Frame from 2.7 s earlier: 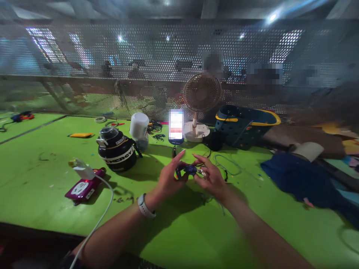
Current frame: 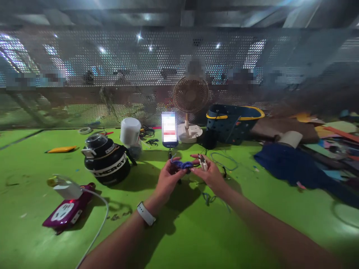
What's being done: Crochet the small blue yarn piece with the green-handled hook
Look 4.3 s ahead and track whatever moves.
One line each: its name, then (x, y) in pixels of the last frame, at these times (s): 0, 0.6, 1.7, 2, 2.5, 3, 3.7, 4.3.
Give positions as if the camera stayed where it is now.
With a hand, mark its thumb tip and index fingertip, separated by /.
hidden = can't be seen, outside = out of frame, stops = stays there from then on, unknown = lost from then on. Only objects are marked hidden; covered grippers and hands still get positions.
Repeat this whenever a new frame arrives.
small round blue crocheted piece: (186, 165) (186, 167) (184, 168) (188, 170) (186, 168) (188, 166) (194, 163) (189, 167)
white and silver thread snips: (203, 162) (209, 156) (250, 149) (222, 157) (206, 169) (206, 166) (200, 162) (194, 167)
right hand: (190, 168)/(192, 157) (196, 158)/(203, 163) (221, 143)/(217, 146) (199, 153)/(198, 156) (187, 168)/(190, 171) (189, 166)/(191, 168) (196, 162)/(196, 167) (190, 167)/(192, 170)

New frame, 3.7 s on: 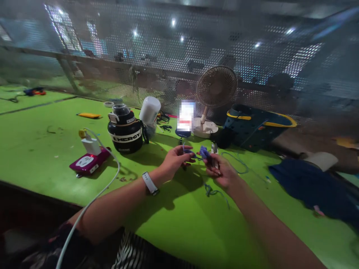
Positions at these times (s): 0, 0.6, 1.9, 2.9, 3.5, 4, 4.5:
small round blue crocheted piece: (204, 153) (198, 156) (200, 142) stops
white and silver thread snips: (214, 149) (204, 153) (215, 156) (216, 160) stops
long blue yarn strand: (237, 161) (237, 161) (237, 161) (239, 153) (224, 141) (234, 135) (216, 156)
left hand: (195, 155)/(193, 149) (195, 152)/(190, 150) (184, 143)/(183, 143) (192, 154)/(179, 158) (226, 173)/(224, 156) (206, 126)/(202, 137) (218, 161)/(213, 167)
right hand: (207, 153)/(205, 157) (200, 156)/(200, 160) (207, 164)/(203, 159) (240, 139)/(238, 137) (239, 140)/(227, 135) (280, 140)/(270, 140) (227, 160)/(222, 149)

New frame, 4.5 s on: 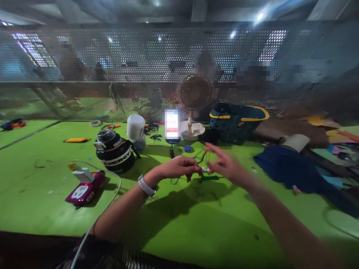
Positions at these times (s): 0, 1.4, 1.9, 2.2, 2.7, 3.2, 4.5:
long blue yarn strand: (203, 161) (198, 170) (205, 170) (204, 169) (203, 169) (202, 167) (198, 173)
left hand: (201, 169)/(199, 174) (198, 167)/(194, 172) (190, 149)/(204, 160) (200, 165)/(206, 167) (194, 149)/(203, 146) (192, 148)/(200, 145) (179, 139)/(198, 138)
right hand: (211, 164)/(207, 153) (201, 171)/(199, 175) (208, 165)/(204, 167) (208, 161)/(206, 165) (204, 170)/(202, 169) (203, 169)/(202, 166) (203, 173)/(203, 176)

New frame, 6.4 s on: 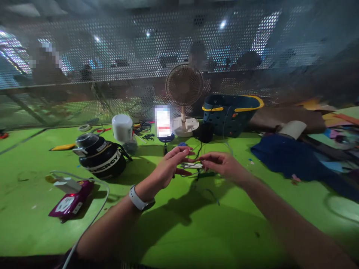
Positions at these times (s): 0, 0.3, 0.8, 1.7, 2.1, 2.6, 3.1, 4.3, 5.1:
long blue yarn strand: (195, 161) (194, 164) (194, 170) (189, 176) (193, 172) (197, 160) (188, 172) (195, 155) (186, 171)
left hand: (190, 150)/(193, 150) (183, 144)/(189, 147) (176, 141)/(189, 147) (161, 140)/(188, 136) (175, 141)/(197, 147) (164, 142)/(184, 134) (164, 148)/(192, 154) (178, 147)/(183, 147) (172, 176)/(178, 176)
right hand: (201, 164)/(197, 162) (202, 164)/(202, 167) (198, 165)/(197, 165) (192, 184)/(190, 184) (200, 175)/(197, 174) (205, 163)/(201, 163) (198, 182)/(195, 185) (210, 158)/(205, 159) (204, 162)/(203, 163)

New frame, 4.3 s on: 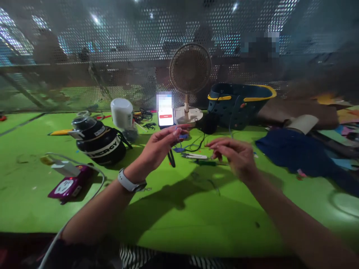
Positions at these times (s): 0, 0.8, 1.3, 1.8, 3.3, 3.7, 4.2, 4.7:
green-handled crochet hook: (207, 163) (207, 163) (207, 163) (204, 166) (197, 161) (198, 148) (184, 169) (186, 167)
long blue yarn strand: (199, 143) (187, 160) (181, 163) (180, 166) (176, 149) (181, 144) (177, 157) (175, 153)
left hand: (181, 133)/(187, 134) (173, 165)/(179, 165) (158, 152)/(171, 162) (159, 152)/(166, 159) (162, 143)/(167, 152) (168, 146)/(174, 147) (176, 150)/(184, 147) (173, 147)/(177, 143)
right hand: (214, 147)/(209, 148) (207, 153)/(205, 154) (210, 147)/(208, 148) (213, 168)/(207, 164) (182, 148)/(177, 148) (189, 141)/(184, 139) (173, 157)/(169, 159) (174, 157)/(173, 150)

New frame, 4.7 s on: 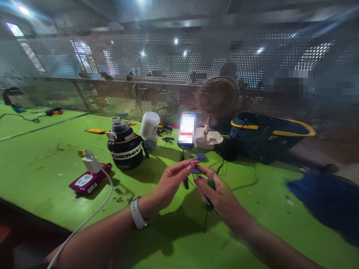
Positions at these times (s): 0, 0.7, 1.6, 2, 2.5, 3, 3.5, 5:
green-handled crochet hook: (210, 193) (211, 190) (216, 164) (220, 165) (218, 171) (208, 179) (207, 181) (203, 174)
left hand: (195, 167)/(198, 163) (194, 166)/(189, 151) (194, 169)/(183, 148) (196, 173)/(186, 149) (192, 169)/(184, 147) (193, 170)/(189, 151) (196, 174)/(193, 154) (193, 169)/(185, 150)
right hand: (194, 178)/(191, 169) (195, 179)/(194, 182) (219, 159)/(213, 161) (222, 160)/(222, 164) (218, 159)/(208, 159) (195, 181)/(193, 181) (192, 184)/(194, 186) (190, 187)/(188, 191)

